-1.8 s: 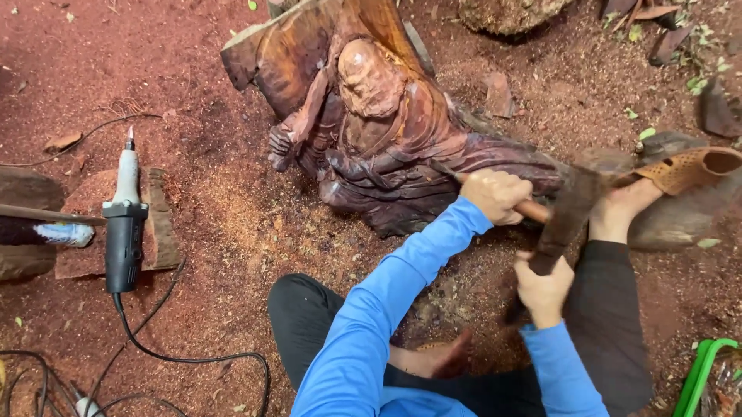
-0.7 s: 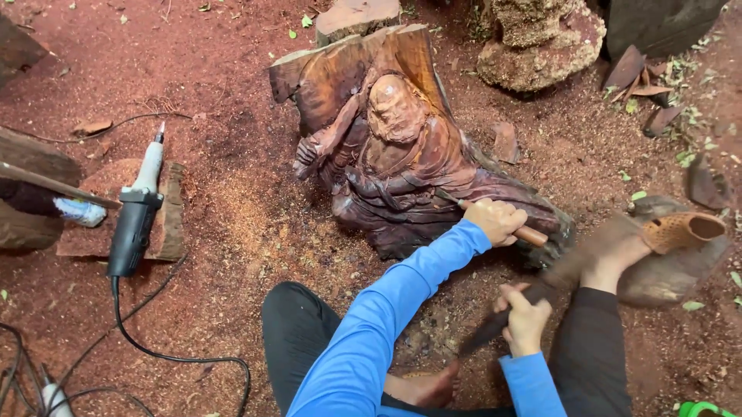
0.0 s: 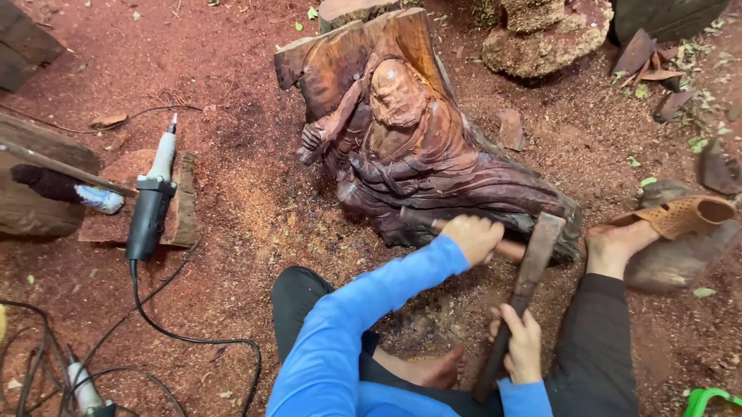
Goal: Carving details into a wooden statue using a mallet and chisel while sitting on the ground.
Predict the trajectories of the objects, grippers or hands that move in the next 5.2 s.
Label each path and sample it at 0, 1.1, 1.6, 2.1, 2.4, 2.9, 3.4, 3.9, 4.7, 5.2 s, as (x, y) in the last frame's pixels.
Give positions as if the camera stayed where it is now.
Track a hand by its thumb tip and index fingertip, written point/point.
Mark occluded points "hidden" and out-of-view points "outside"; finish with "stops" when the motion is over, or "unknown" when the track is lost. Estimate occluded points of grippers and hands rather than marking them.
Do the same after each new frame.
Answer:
wood-handled chisel: (464, 233) (475, 277) (568, 212) (577, 198) (557, 201) (554, 207) (555, 203) (547, 200) (550, 208) (544, 193)
long wooden mallet: (519, 301) (627, 334) (638, 320) (635, 290) (635, 284) (611, 283) (620, 281) (595, 270) (644, 307) (599, 262)
left hand: (486, 246)/(480, 234) (504, 300)/(503, 290) (600, 232)/(600, 221) (603, 218)/(601, 200) (581, 224)/(581, 207) (578, 232)/(580, 215) (583, 225)/(581, 209) (574, 227)/(575, 209) (577, 231)/(576, 218) (571, 220)/(571, 204)
right hand: (504, 311)/(501, 309) (562, 354)/(572, 318) (580, 328)/(601, 314) (594, 285)/(606, 281) (583, 290)/(595, 283) (566, 302)/(576, 294) (578, 289)/(591, 281) (558, 293)/(562, 284) (583, 296)/(592, 296) (558, 284)/(565, 279)

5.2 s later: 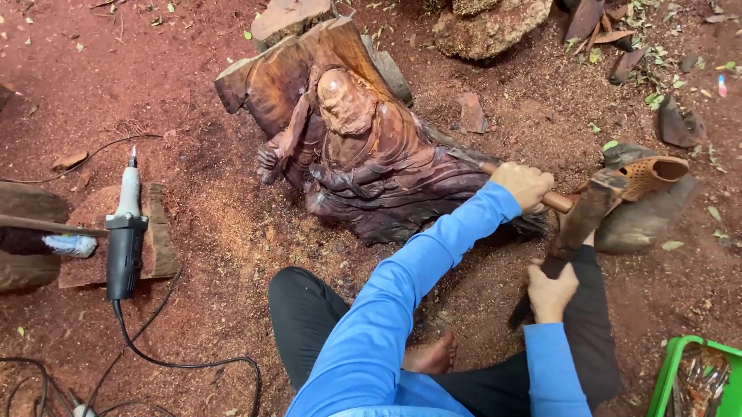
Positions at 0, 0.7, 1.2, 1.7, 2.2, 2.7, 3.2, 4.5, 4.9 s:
wood-handled chisel: (510, 178) (506, 183) (507, 188) (488, 213) (294, 299) (275, 295) (264, 291) (399, 184) (390, 199)
long wooden mallet: (568, 243) (582, 274) (558, 260) (532, 295) (534, 410) (453, 379) (416, 371) (407, 342) (408, 345)
left hand: (539, 203)/(537, 187) (534, 211)/(534, 194) (533, 213)/(532, 198) (513, 228)/(514, 218) (310, 300)/(294, 298) (284, 290)/(274, 291) (273, 289)/(264, 292) (441, 200)/(428, 203) (422, 211)/(414, 217)
right hand: (532, 270)/(538, 264) (525, 282)/(533, 278) (528, 283)/(536, 277) (500, 311)/(507, 306) (520, 410)/(517, 409) (443, 371)/(445, 374) (443, 328)/(451, 326) (411, 342)/(412, 326) (412, 336)/(414, 327)

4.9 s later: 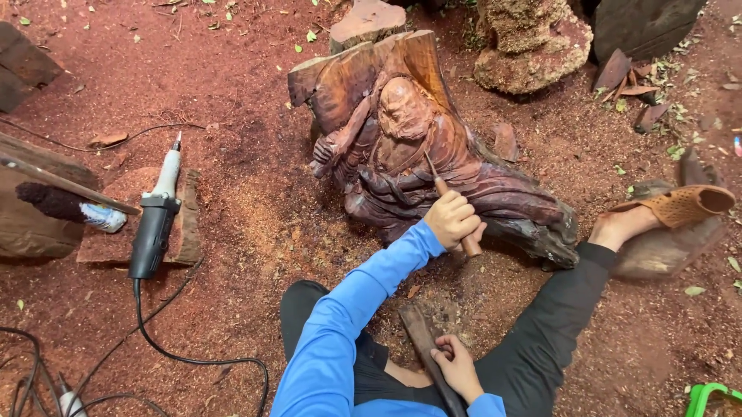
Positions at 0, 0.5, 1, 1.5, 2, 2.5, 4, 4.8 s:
wood-handled chisel: (450, 204) (421, 226) (422, 226) (422, 228) (374, 295) (430, 250) (533, 202) (522, 201)
long wooden mallet: (431, 361) (434, 364) (436, 362) (437, 367) (443, 380) (464, 384) (637, 237) (624, 231)
left hand: (481, 218)/(472, 224) (456, 241)/(438, 246) (460, 250)/(439, 249) (461, 255)/(442, 256) (385, 295)/(387, 285) (441, 255)/(442, 240) (573, 206)/(571, 200) (558, 210)/(561, 196)
right hand: (435, 353)/(436, 344) (435, 352)/(437, 345) (435, 351)/(438, 344) (433, 352)/(436, 346) (452, 355)/(451, 347) (451, 382)/(460, 362) (596, 266)/(608, 256) (593, 269)/(604, 257)

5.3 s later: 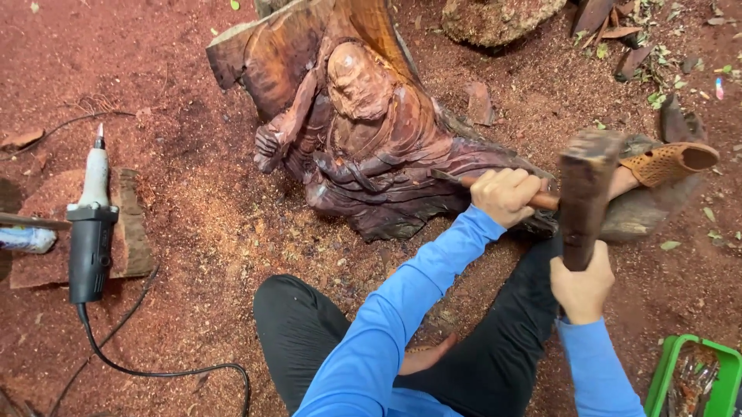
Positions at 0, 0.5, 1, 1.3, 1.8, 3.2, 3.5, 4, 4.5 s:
wood-handled chisel: (496, 189) (473, 198) (495, 205) (490, 191) (472, 193) (477, 175) (474, 171) (473, 164) (470, 160)
long wooden mallet: (580, 220) (548, 243) (615, 292) (626, 284) (554, 240) (553, 238) (553, 217) (555, 203) (558, 203)
left hand: (534, 193)/(534, 183) (517, 208)/(512, 198) (546, 212)/(532, 210) (525, 200)/(529, 188) (508, 196)/(509, 190) (527, 170)/(513, 175) (514, 164)/(507, 165) (509, 163)/(507, 155) (505, 146)/(499, 147)
right hand: (559, 259)/(576, 241) (538, 280)/(550, 270) (562, 309)/(570, 295) (577, 281)/(584, 273) (534, 266)/(548, 254) (542, 267)/(559, 257) (533, 237)/(547, 236) (538, 224)/(549, 224) (540, 222)/(546, 221)

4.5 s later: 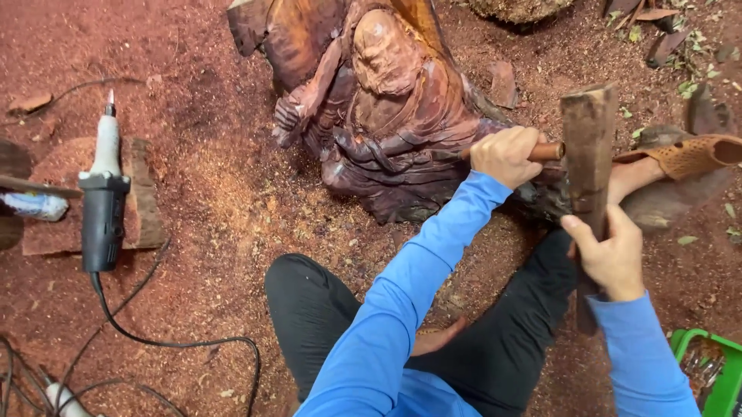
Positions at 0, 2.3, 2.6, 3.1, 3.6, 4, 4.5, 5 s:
wood-handled chisel: (499, 154) outside outside outside (488, 365) (545, 316) (503, 198) (613, 282)
long wooden mallet: (589, 203) (556, 359) (562, 354) (555, 350) (581, 371) (667, 372) (517, 329) (613, 359)
left hand: (537, 142)/(531, 142) outside outside outside (495, 400)/(500, 370) (533, 329)/(554, 320) (519, 198)/(499, 192) (633, 310)/(655, 297)
right hand: (569, 222)/(574, 221) (555, 349)/(542, 350) (559, 346)/(547, 348) (552, 344)/(540, 346) (573, 366)/(563, 358) (597, 393)/(609, 367) (510, 390)/(522, 369) (574, 384)/(582, 356)

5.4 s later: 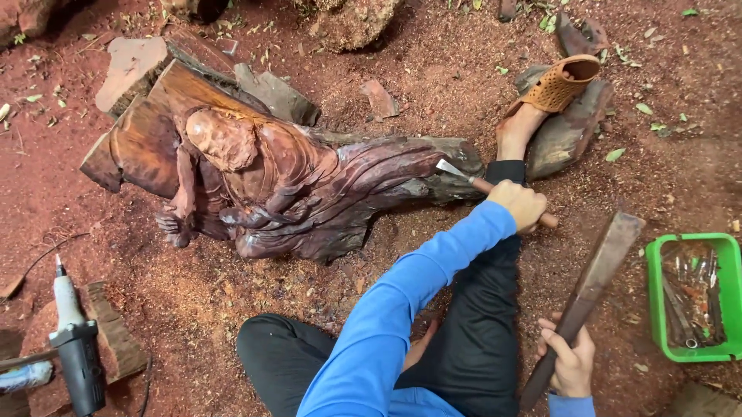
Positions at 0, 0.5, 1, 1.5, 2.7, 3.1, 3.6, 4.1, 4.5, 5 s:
wood-handled chisel: (495, 192) (487, 184) (487, 186) (480, 186) (474, 188) (472, 192) (473, 197) (468, 196) (465, 193) (463, 199)
long wooden mallet: (580, 306) (540, 252) (551, 270) (528, 278) (538, 264) (519, 281) (549, 289) (543, 275) (506, 268) (528, 284)
left hand: (535, 212)/(528, 208) (523, 204)/(519, 203) (518, 203)/(516, 190) (508, 204)/(502, 199) (506, 211)/(506, 194) (513, 207)/(507, 205) (511, 211)/(506, 205) (502, 210)/(497, 205) stops
right hand: (549, 336)/(556, 315) (508, 281)/(518, 277) (507, 271)/(522, 275) (494, 288)/(499, 285) (491, 277)/(502, 280) (485, 309)/(488, 301) (498, 293)/(507, 294) (489, 285)/(497, 285) (472, 288)/(479, 289) (492, 304)/(498, 302)

